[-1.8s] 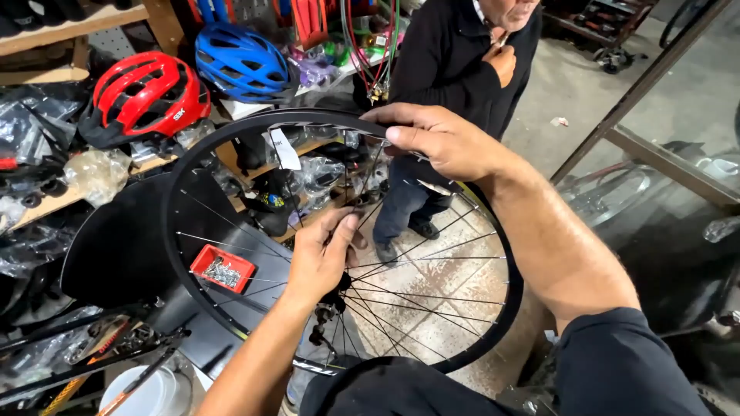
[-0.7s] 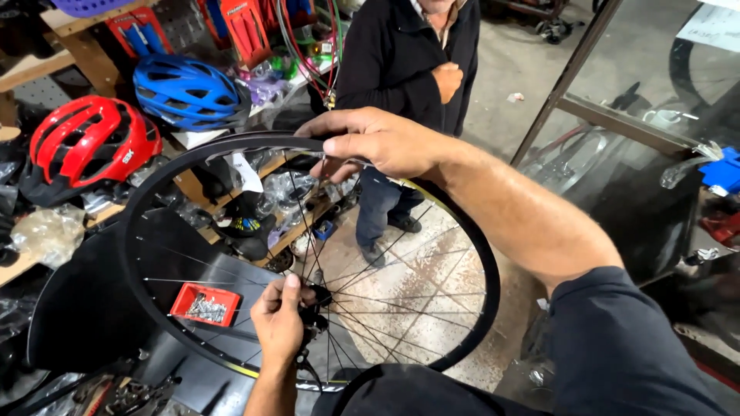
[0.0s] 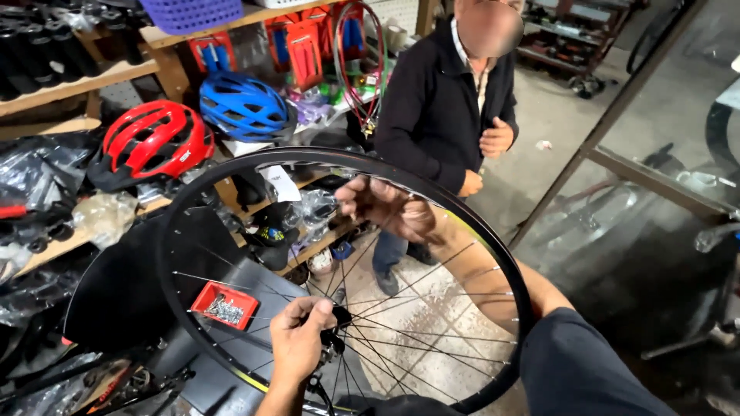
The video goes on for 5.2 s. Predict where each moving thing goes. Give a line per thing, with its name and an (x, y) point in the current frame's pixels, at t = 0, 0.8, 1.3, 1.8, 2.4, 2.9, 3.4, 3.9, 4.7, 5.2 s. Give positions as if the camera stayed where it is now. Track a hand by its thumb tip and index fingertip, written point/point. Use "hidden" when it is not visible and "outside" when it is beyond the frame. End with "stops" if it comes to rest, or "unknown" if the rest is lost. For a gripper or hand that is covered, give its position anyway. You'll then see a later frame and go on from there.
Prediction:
black spoked bicycle wheel: (340, 298) (346, 295) (359, 281) (372, 283) (367, 277) (361, 279) (392, 279) (393, 272) (371, 267) (367, 275)
left hand: (328, 303)/(329, 309) (331, 297)/(333, 301) (336, 307)/(337, 307) (333, 331)/(338, 320) (324, 275)/(319, 288) (346, 271)/(347, 263) (347, 250)/(350, 251) (384, 235)/(388, 238) (369, 251)/(369, 249) (361, 239)/(355, 210)
right hand: (377, 184)/(352, 187) (392, 161)/(375, 150) (371, 158)/(353, 130) (392, 168)/(374, 134) (405, 165)/(406, 140) (408, 142)/(391, 138) (444, 137)/(420, 146) (504, 181)/(493, 166) (416, 153)/(402, 159) (418, 160)/(411, 162)

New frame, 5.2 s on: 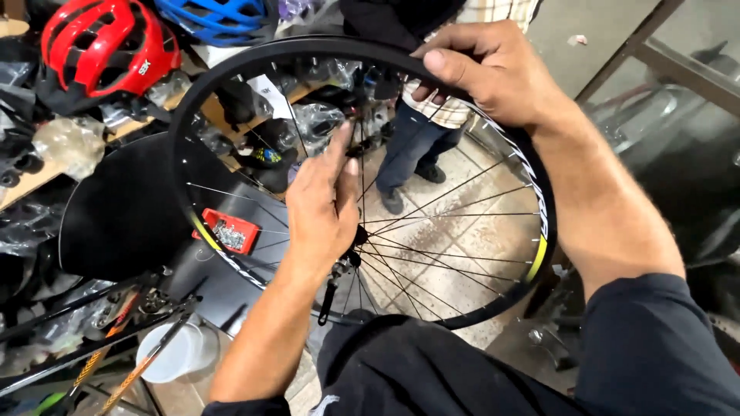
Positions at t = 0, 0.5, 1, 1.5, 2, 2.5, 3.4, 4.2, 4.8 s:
black spoked bicycle wheel: (360, 210) (341, 213) (350, 217) (356, 213) (356, 212) (354, 217) (345, 215) (334, 218) (331, 208)
left hand: (353, 167)/(342, 132) (356, 168)/(357, 128) (349, 172)/(349, 134) (349, 168)/(349, 132) (335, 120)/(336, 102) (335, 82)/(327, 74) (343, 82)/(319, 82) (352, 156)/(357, 149) (337, 236)/(342, 228)
right hand: (423, 60)/(414, 63) (406, 69)/(394, 71) (397, 71)/(383, 69) (398, 72)/(383, 73) (365, 52)/(357, 69) (337, 52)/(339, 78) (347, 53)/(344, 63) (386, 46)/(374, 50) (388, 44)/(385, 49)

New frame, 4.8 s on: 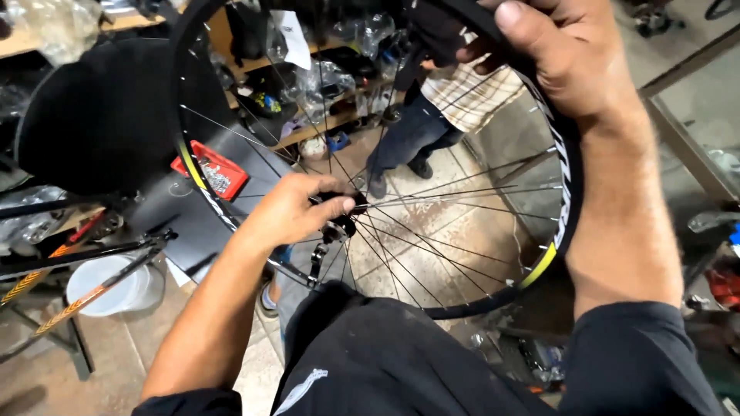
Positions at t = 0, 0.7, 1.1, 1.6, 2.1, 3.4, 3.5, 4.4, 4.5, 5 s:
black spoked bicycle wheel: (363, 173) (367, 173) (370, 177) (371, 170) (371, 174) (366, 181) (365, 184) (346, 183) (347, 183) (358, 191)
left hand: (353, 204)/(355, 197) (361, 200)/(364, 205) (370, 217)/(376, 207) (350, 173)/(354, 173) (363, 173)/(370, 177) (349, 181)/(348, 192) (348, 183)/(342, 195) (328, 156)/(325, 154) (321, 151)/(316, 143) (335, 147)/(325, 119)
right hand: (498, 16)/(480, 22) (479, 19)/(487, 23) (487, 35)/(481, 43) (493, 16)/(483, 16) (505, 30)/(499, 17) (505, 28)/(482, 28) (498, 28)/(474, 30) outside/(407, 5) outside/(402, 6) (414, 1)/(398, 18)

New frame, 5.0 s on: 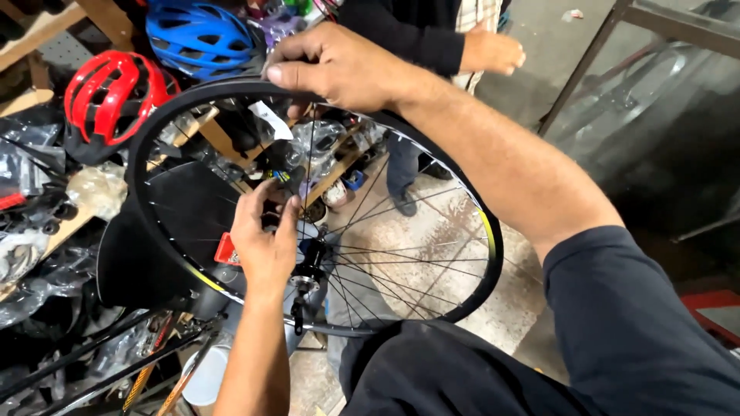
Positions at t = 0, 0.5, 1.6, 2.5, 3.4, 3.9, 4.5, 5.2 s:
black spoked bicycle wheel: (314, 229) (317, 231) (303, 244) (316, 237) (333, 217) (330, 220) (350, 223) (361, 226)
left hand: (294, 199)/(276, 181) (312, 162)/(300, 142) (243, 132)/(254, 119) (276, 93)/(285, 87) (306, 66)/(313, 64) (297, 91)/(302, 82) (239, 119)/(247, 117) (250, 119)/(265, 118)
right hand: (266, 77)/(268, 91) (272, 74)/(267, 94) (295, 61)/(285, 69) (310, 57)/(301, 61) (341, 37)/(333, 44) (362, 41)/(355, 44) (472, 60)/(446, 54) (499, 73)/(471, 67)

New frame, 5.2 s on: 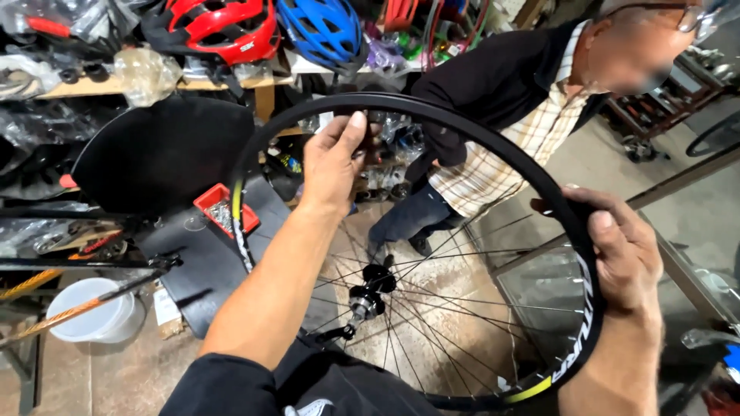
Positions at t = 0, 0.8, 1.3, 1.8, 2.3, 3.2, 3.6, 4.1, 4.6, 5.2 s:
black spoked bicycle wheel: (398, 263) (414, 270) (406, 257) (380, 240) (388, 240) (412, 253) (407, 257) (412, 261) (408, 264) (417, 273)
left hand: (360, 118)/(369, 124) (295, 153)/(299, 151) (336, 128)/(348, 134) (370, 95)/(375, 102) (394, 104)/(389, 98) (369, 138)/(366, 128) (376, 123)/(387, 123) (386, 155)/(378, 138) (332, 144)/(346, 139) (347, 162)/(364, 159)
right hand: (596, 215)/(565, 195) (635, 242)/(598, 221) (594, 305)/(600, 272) (551, 340)/(566, 307) (560, 344)/(576, 312) (547, 190)/(529, 147) (548, 191)/(531, 147) (560, 201)/(547, 156) (581, 221)/(566, 174) (605, 246)/(590, 200)

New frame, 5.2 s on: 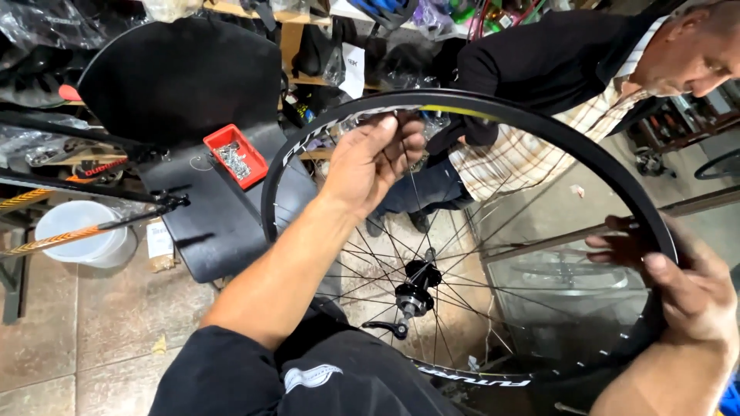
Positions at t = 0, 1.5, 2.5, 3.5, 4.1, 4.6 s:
black spoked bicycle wheel: (446, 257) (439, 232) (439, 225) (431, 229) (442, 245) (411, 203)
left hand: (394, 125)/(413, 125) (542, 135)/(546, 147) (468, 73)/(470, 91) (462, 68)/(458, 68) (421, 90)/(429, 89) (538, 128)/(539, 135)
right hand: (653, 264)/(644, 213) (596, 170)/(577, 118) (590, 148)/(577, 99) (571, 124)/(557, 85) (646, 223)/(636, 164) (640, 250)/(664, 178)

